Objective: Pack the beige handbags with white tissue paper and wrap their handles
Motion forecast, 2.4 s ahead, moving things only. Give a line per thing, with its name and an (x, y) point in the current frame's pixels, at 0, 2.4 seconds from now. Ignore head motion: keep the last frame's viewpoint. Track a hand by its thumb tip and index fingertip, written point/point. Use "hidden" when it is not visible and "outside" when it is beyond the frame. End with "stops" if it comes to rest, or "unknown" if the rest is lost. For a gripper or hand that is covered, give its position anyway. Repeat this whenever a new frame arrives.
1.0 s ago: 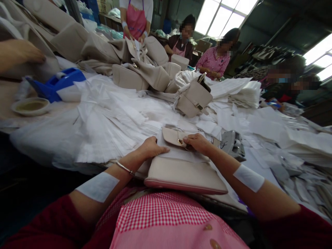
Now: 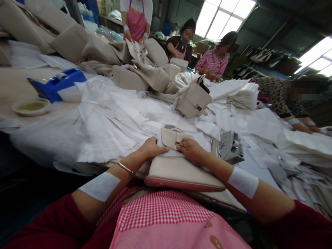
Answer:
left hand: (169, 150)/(160, 144) (172, 141)/(164, 147)
right hand: (177, 147)/(179, 152) (201, 148)/(195, 155)

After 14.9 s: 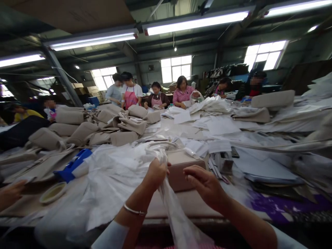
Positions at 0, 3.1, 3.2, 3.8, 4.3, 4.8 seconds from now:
beige handbag with long straps: (184, 169) (173, 159) (173, 159) (173, 159) (178, 176) (178, 176)
white tissue paper sheet: hidden (220, 125) (220, 125) (211, 114) (177, 156) (175, 148)
plastic-wrapped beige strap: (170, 201) (214, 191) stops

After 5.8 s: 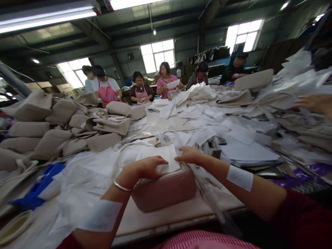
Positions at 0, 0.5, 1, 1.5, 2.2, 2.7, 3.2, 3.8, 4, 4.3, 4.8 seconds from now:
beige handbag with long straps: (163, 181) (166, 182) (169, 183) (171, 187) (174, 198) (172, 193) (169, 192) (165, 189) (167, 191) stops
white tissue paper sheet: (166, 158) (166, 152) (160, 161) (160, 164) (162, 176) (161, 174) (162, 171) stops
plastic-wrapped beige strap: (205, 187) (205, 187) (205, 187) (205, 187) (205, 187) (205, 187) (182, 149) (181, 149) (183, 144) (193, 139) (162, 164)
left hand: (160, 175)/(171, 164) (169, 165)/(175, 163) (139, 167)/(140, 171) (143, 165)/(140, 175) (141, 181)/(137, 194) (141, 179)/(148, 162) unknown
right hand: (175, 159)/(178, 154) (183, 158)/(181, 154) (185, 159)/(183, 159) (179, 159)/(182, 162) (186, 176)/(190, 178) (185, 169)/(179, 165) (182, 147)/(185, 146) (181, 154)/(186, 151) (182, 149)/(184, 149) (177, 125)/(176, 127) (152, 111)/(150, 121)

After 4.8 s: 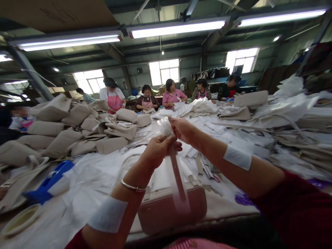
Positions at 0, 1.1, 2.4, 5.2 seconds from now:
plastic-wrapped beige strap: (174, 159) (182, 154) (161, 156) (173, 147)
left hand: (176, 135)/(176, 138) (165, 116)/(166, 115) (169, 162)/(173, 164) (173, 171)/(171, 163)
right hand: (167, 118)/(165, 126) (182, 164)/(188, 172) unknown

